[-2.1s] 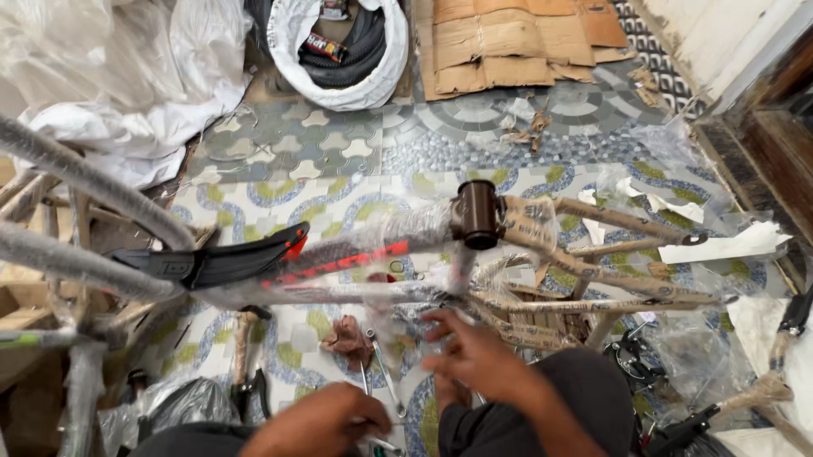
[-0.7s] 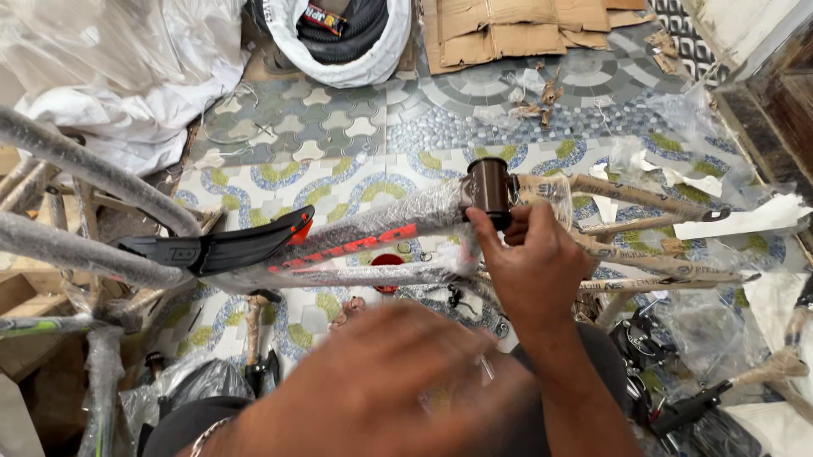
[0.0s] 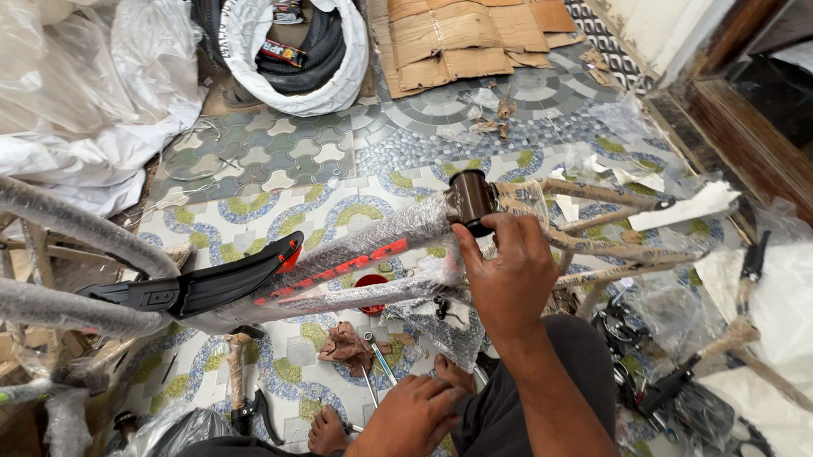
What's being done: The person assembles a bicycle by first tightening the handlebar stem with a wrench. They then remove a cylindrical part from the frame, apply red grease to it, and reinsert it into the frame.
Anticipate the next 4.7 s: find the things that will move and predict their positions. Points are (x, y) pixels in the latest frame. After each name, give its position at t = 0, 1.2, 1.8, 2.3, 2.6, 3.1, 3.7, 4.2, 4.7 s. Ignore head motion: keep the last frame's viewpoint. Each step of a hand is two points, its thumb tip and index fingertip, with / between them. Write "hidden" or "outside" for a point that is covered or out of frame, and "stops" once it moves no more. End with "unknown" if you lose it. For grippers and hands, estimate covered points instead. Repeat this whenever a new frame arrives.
black threaded bottom bracket cup: (480, 227) (482, 227) (479, 234) (475, 235) (477, 232) (477, 231) (486, 225) (492, 207) (489, 206)
thin black lock ring: (466, 174) (466, 174) (468, 181) (464, 178) (471, 177) (474, 173) (478, 167) (476, 154) (469, 153)
left hand: (452, 425)/(458, 394) (459, 401)/(469, 374) (471, 170)/(488, 162) (475, 154)/(487, 178) (473, 164)/(488, 174) (467, 172)/(494, 162) (479, 163)/(495, 168) (476, 146)/(487, 158) (467, 147)/(487, 154)
right hand: (457, 229)/(485, 225) (468, 250)/(472, 226) (465, 248)/(490, 222) (461, 241)/(495, 229) (466, 244)/(482, 221) (465, 238)/(496, 223) (466, 228)/(498, 218) (475, 203)/(499, 206) (467, 213)/(494, 209)

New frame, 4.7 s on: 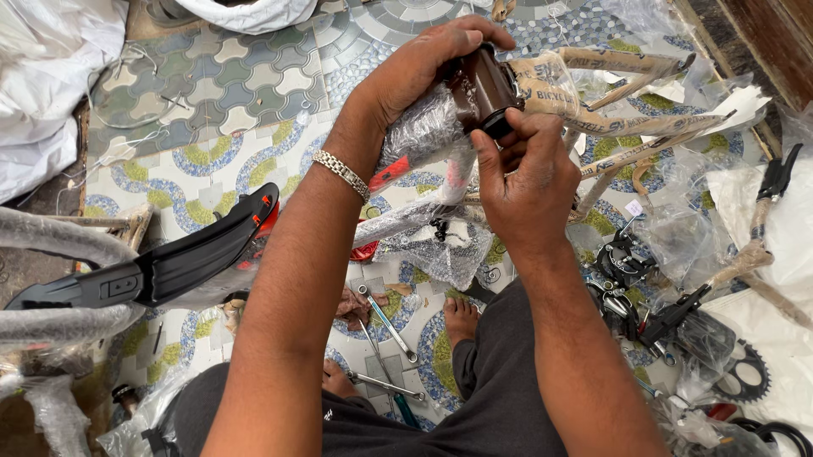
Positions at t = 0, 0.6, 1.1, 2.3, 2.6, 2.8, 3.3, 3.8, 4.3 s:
black threaded bottom bracket cup: (498, 124) (512, 115) (506, 102) (512, 118) stops
left hand: (475, 37)/(501, 48) (444, 303)/(436, 291) (374, 243)/(370, 235) (473, 37)/(504, 32) (482, 13)/(486, 64) (472, 2)/(481, 61) (477, 27)/(499, 17) (474, 20)/(497, 52) (481, 34)/(507, 32)
right hand: (475, 134)/(512, 127) (481, 117)/(535, 105) (481, 111)/(524, 96) (491, 111)/(520, 121) (483, 129)/(534, 109) (485, 120)/(526, 105) (487, 127)/(516, 95) (483, 121)/(530, 100) (479, 130)/(528, 102)

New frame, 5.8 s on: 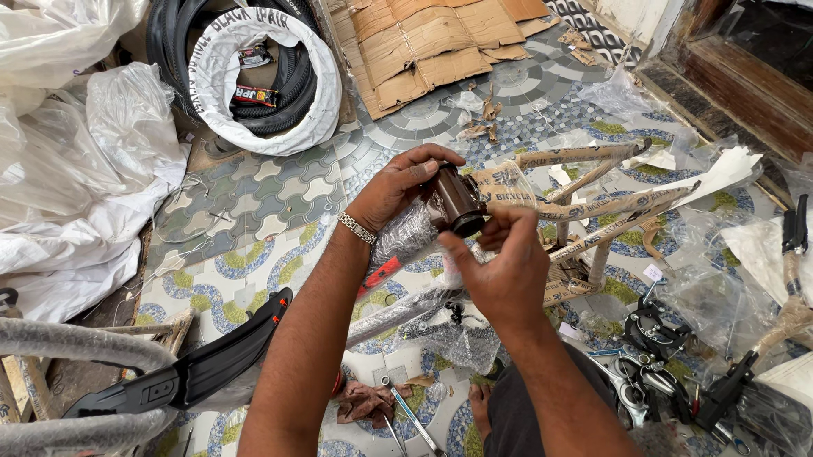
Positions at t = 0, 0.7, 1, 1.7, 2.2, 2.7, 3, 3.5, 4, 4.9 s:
thin black lock ring: (445, 166) (440, 168) (441, 171) (442, 168) hidden hidden hidden hidden (434, 394) (441, 383)
left hand: (435, 163)/(457, 160) (432, 173)/(457, 143) (430, 171)/(459, 164) (433, 163)/(454, 171) (438, 162)/(444, 171) (450, 153)/(440, 193) (441, 164)/(450, 178) (392, 154)/(399, 167) (442, 405)/(440, 400) (427, 165)/(439, 170)
right hand: (447, 236)/(489, 218) (438, 239)/(479, 216) (476, 216)/(493, 227) (446, 233)/(480, 224) (446, 245)/(480, 216) (438, 254)/(486, 229) (449, 243)/(489, 223) (448, 240)/(490, 225) (451, 240)/(489, 223) (441, 238)/(481, 230)

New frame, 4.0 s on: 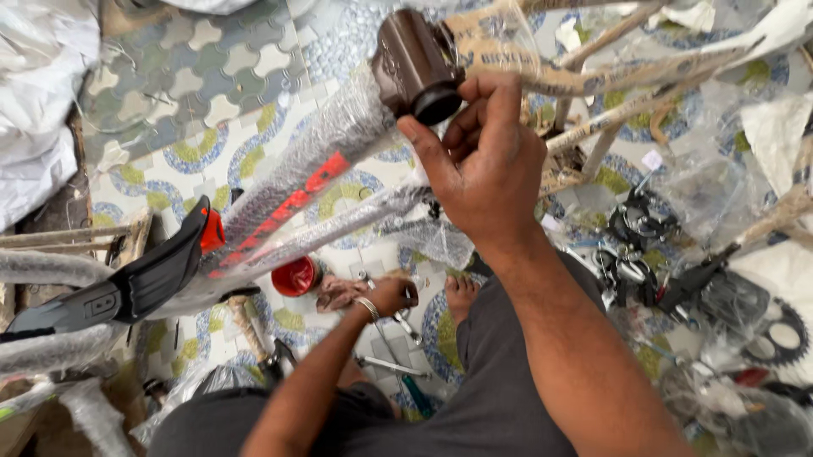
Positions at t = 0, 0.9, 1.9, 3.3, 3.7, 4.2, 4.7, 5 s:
black threaded bottom bracket cup: (437, 105) (421, 117) (425, 128) (423, 127) (426, 131) (429, 129) stops
thin black lock ring: (409, 293) (393, 312) (393, 312) hidden hidden hidden hidden hidden
left hand: (417, 303)/(415, 298) (374, 7)/(395, 17) outside/(409, 49) outside/(400, 64) outside/(400, 65) (390, 42)/(411, 47) (413, 30)/(416, 54) (412, 26)/(420, 28)
right hand: (406, 130)/(461, 101) (390, 127)/(447, 113) (423, 119)/(467, 119) (388, 148)/(448, 120) (392, 148)/(449, 124) (396, 144)/(448, 118) (399, 145)/(444, 115) (402, 137)/(445, 121)

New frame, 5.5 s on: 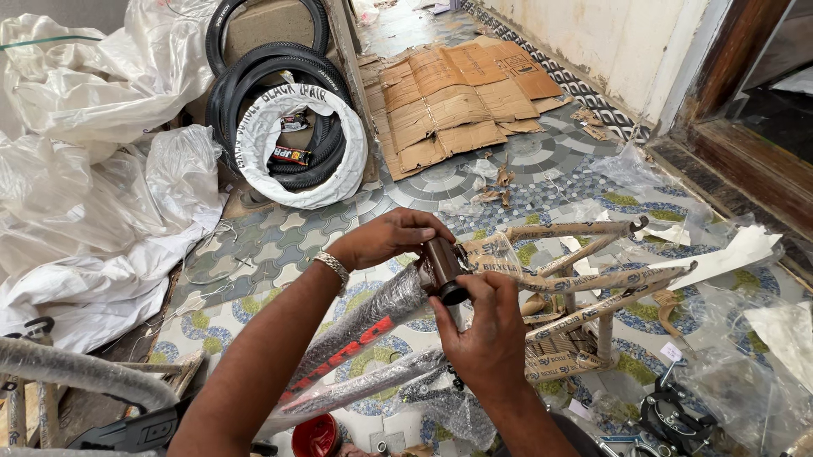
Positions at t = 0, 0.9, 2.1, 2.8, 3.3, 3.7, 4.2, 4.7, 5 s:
left hand: (434, 232)/(450, 239) (434, 237)/(451, 236) (421, 243)/(443, 239) (436, 232)/(451, 246) (454, 213)/(432, 258) (435, 233)/(452, 228) (443, 219)/(447, 245) (438, 207)/(452, 227) (433, 238)/(452, 234)
right hand: (429, 304)/(464, 278) (435, 299)/(471, 289) (429, 304)/(465, 291) (437, 303)/(477, 293) (428, 313)/(474, 282) (440, 302)/(478, 290) (431, 306)/(476, 277) (437, 305)/(481, 284) (444, 305)/(467, 282)

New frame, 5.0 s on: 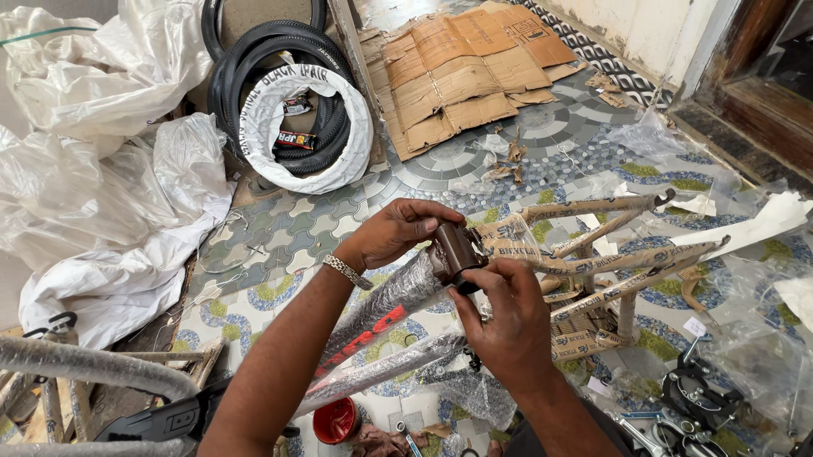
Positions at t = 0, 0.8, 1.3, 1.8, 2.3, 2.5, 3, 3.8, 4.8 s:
black threaded bottom bracket cup: (467, 283) (468, 282) (471, 280) (547, 269) (524, 282) (519, 284) (518, 285) (515, 286) (511, 286)
left hand: (437, 224)/(458, 219) (453, 195)/(448, 230) (432, 218)/(454, 216) (450, 199)/(447, 231) (436, 215)/(455, 213) (446, 202)/(452, 225) (440, 205)/(454, 218) (425, 200)/(455, 201) (434, 193)/(448, 220)
right hand: (451, 294)/(474, 270) (434, 301)/(484, 271) (447, 284)/(481, 281) (553, 264)/(548, 254) (499, 267)/(510, 254) (494, 269)/(507, 255) (492, 269)/(507, 253) (487, 270)/(502, 253) (484, 271)/(500, 253)

